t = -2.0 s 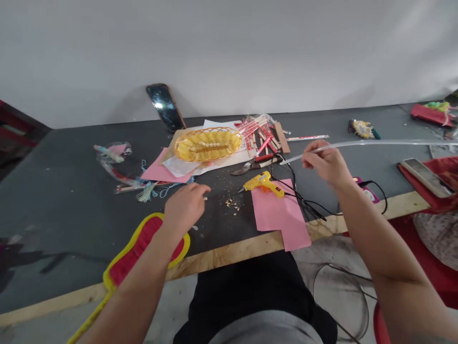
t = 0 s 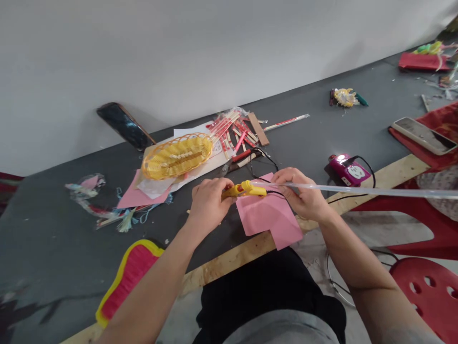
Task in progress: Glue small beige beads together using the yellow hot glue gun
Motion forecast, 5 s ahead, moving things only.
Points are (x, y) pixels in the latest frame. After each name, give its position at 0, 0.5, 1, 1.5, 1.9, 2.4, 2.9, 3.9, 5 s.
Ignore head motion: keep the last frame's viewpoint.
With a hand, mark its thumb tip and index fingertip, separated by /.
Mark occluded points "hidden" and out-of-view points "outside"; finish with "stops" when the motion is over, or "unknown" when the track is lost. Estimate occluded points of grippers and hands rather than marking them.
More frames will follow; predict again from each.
yellow hot glue gun: (244, 190) (245, 192) (245, 190) (244, 188) (260, 162) (269, 157) (241, 182) stops
long translucent glue stick: (351, 190) (351, 167) (332, 141) (272, 152) stops
notched pink paper sheet: (268, 214) (268, 214) (268, 214) (268, 214) (268, 214) (264, 214) (267, 211) (242, 206) (242, 206)
left hand: (233, 197)/(234, 190) (231, 197)/(234, 191) (231, 198)/(234, 191) (233, 199)/(230, 181) (180, 199)/(184, 204) (250, 238)/(253, 226) (269, 232)/(267, 214) (193, 213)/(194, 212) (197, 203)/(202, 202)
right hand: (279, 184)/(277, 187) (283, 172)/(281, 177) (274, 165)/(280, 178) (252, 194)/(259, 194) (261, 173)/(269, 176) (266, 170)/(278, 169) (243, 193)/(249, 190) (239, 189)/(242, 187) (241, 190)/(242, 190)

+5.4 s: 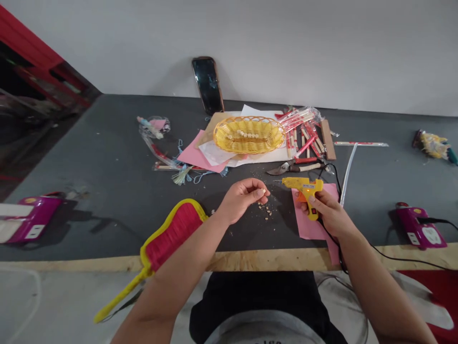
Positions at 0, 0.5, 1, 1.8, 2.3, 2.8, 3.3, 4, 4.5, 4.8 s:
left hand: (269, 191)/(265, 191) (268, 192)/(268, 187) (271, 198)/(268, 192) (271, 200)/(267, 195) (272, 200)/(268, 193) (272, 199)/(268, 194) stops
right hand: (308, 196)/(303, 196) (308, 189)/(313, 178) (278, 199)/(270, 191) (272, 197)/(268, 201) (273, 196)/(268, 199) (273, 196)/(268, 199) (272, 196)/(267, 198) (272, 197)/(266, 194) stops

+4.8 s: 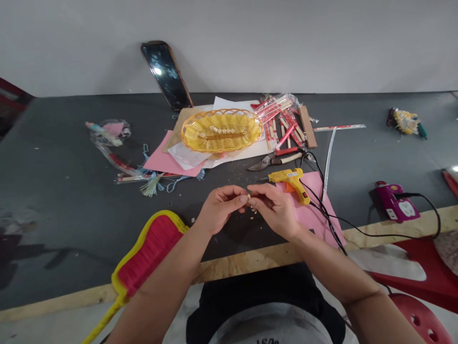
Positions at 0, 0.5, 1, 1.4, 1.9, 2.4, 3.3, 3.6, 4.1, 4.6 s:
right hand: (250, 199)/(246, 194) (252, 198)/(249, 199) (253, 198)/(248, 202) (254, 191)/(253, 195) (250, 193)/(250, 200) (253, 199)/(246, 192) (250, 201)/(244, 199) (249, 201)/(245, 200) (251, 198)/(245, 201) (253, 196)/(246, 196)

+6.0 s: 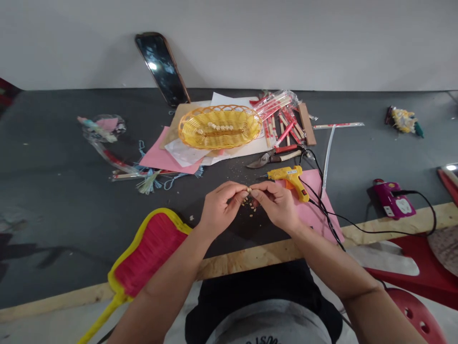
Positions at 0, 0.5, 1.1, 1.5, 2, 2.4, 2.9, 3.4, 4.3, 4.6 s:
yellow hot glue gun: (290, 177) (290, 177) (290, 177) (290, 177) (290, 177) (290, 177) (290, 177) (289, 176) (307, 187) (291, 185)
small beige bead cluster: (249, 189) (250, 192) (250, 192) (250, 195) (249, 195) (251, 196) (233, 180) (239, 188) stops
left hand: (248, 192)/(250, 195) (251, 192)/(251, 198) (251, 193)/(252, 195) (250, 194)/(249, 199) (251, 195)/(250, 198) (252, 197)/(251, 198) (236, 183)/(234, 183) (241, 192)/(239, 188) stops
right hand: (252, 192)/(248, 192) (253, 194)/(247, 193) (254, 194)/(247, 193) (251, 197)/(247, 196) (252, 198)/(250, 198) (251, 198)/(244, 194) (274, 189)/(266, 182) (296, 187)/(296, 183) (303, 199)/(289, 197) (295, 192)/(278, 199)

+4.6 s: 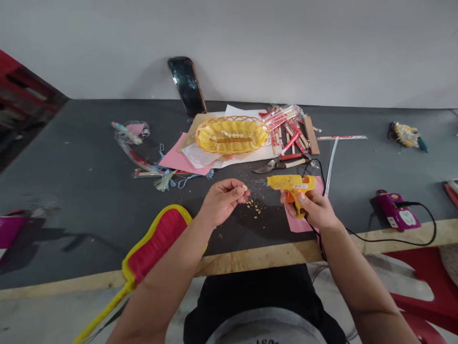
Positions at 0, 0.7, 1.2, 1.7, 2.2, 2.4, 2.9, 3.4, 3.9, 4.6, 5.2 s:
small beige bead cluster: (245, 188) (250, 192) (258, 200) (258, 199) (257, 200) (257, 201) (258, 202) (258, 202) (259, 200) (258, 200) (256, 197)
left hand: (246, 189)/(245, 191) (253, 193)/(254, 193) (261, 202)/(259, 204) (260, 202)/(257, 205) (257, 198)/(256, 204) (258, 199)/(256, 206) (258, 198)/(256, 204) (259, 199)/(256, 205) (260, 199)/(256, 204) (259, 199)/(255, 204) (257, 197)/(258, 190)

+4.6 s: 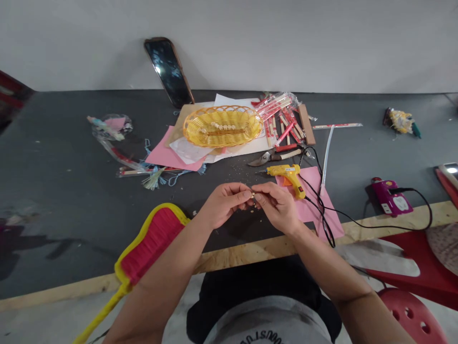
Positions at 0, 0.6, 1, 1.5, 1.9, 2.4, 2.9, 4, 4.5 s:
yellow hot glue gun: (288, 175) (288, 175) (288, 175) (288, 175) (287, 172) (310, 176) (301, 180) (289, 186) (289, 187)
small beige bead cluster: (253, 195) (251, 192) (251, 190) (250, 189) (247, 185) stops
left hand: (254, 194)/(251, 199) (252, 192)/(253, 184) (251, 190)/(253, 187) (251, 189)/(251, 186) (249, 188)/(248, 183) stops
right hand: (257, 195)/(250, 192) (262, 192)/(256, 192) (294, 188)/(291, 182) (287, 188)/(283, 182) (295, 186)/(296, 181) (316, 191)/(310, 183) (302, 200)/(294, 193) (288, 204)/(284, 205) (288, 204)/(285, 207)

